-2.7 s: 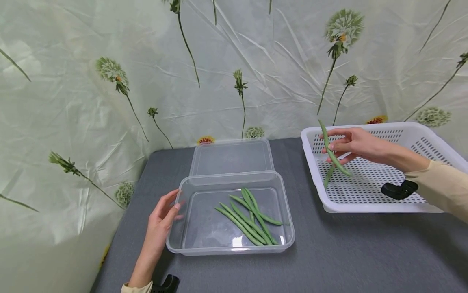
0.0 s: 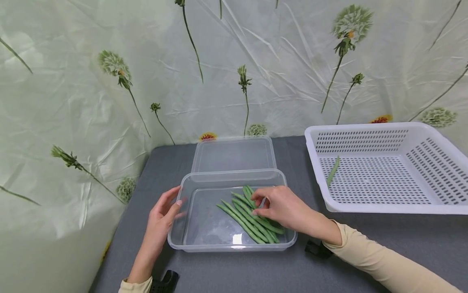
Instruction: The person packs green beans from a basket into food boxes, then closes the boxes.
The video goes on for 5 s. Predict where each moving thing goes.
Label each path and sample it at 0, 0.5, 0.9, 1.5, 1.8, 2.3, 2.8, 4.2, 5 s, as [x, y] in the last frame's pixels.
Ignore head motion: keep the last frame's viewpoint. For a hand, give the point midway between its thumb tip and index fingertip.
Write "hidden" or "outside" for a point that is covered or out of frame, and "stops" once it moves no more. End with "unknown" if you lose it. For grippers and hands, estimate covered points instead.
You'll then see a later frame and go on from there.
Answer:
green bean: [333, 172] [333, 172] [333, 172] [333, 172] [333, 172] [333, 172] [334, 172] [356, 166] [348, 155]
right hand: [251, 211] [258, 212] [290, 206] [338, 174] [338, 174] [332, 173] [328, 175] [346, 165] [345, 152]

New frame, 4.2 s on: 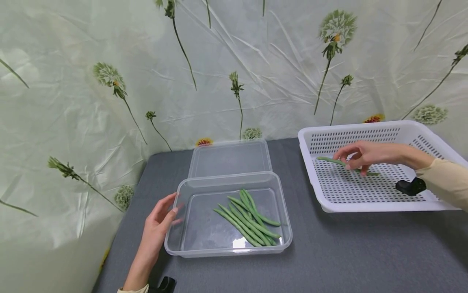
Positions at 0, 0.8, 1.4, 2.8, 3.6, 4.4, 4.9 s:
green bean: [347, 165] [338, 155] [339, 155] [285, 177] [249, 214] stops
right hand: [339, 165] [337, 152] [338, 151] [284, 182] [244, 215] [243, 211] [253, 192]

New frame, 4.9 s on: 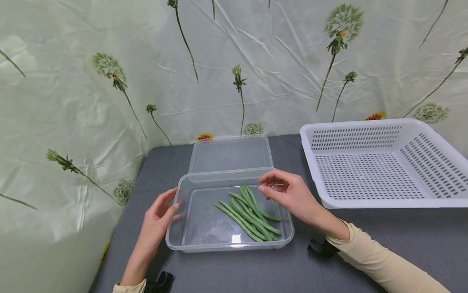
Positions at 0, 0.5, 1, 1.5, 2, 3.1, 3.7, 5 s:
clear plastic box lid: [231, 156] [231, 156] [231, 156] [230, 156] [231, 152] [228, 135] [221, 142] [226, 191]
left hand: [175, 197] [167, 178] [175, 162] [183, 167] [187, 165] [176, 153] [162, 157] [165, 180]
right hand: [257, 188] [263, 163] [271, 154] [275, 155] [273, 156] [277, 150] [275, 161] [282, 170]

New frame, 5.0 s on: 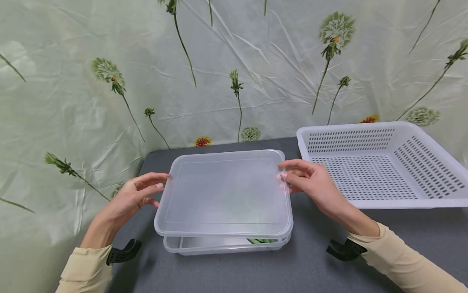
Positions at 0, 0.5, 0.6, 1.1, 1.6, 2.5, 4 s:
clear plastic box lid: [225, 193] [227, 201] [226, 203] [227, 208] stops
left hand: [163, 182] [171, 194] [171, 195] [170, 200] [185, 188] [207, 196] [223, 215]
right hand: [280, 172] [274, 177] [274, 181] [275, 187] [255, 181] [235, 184] unknown

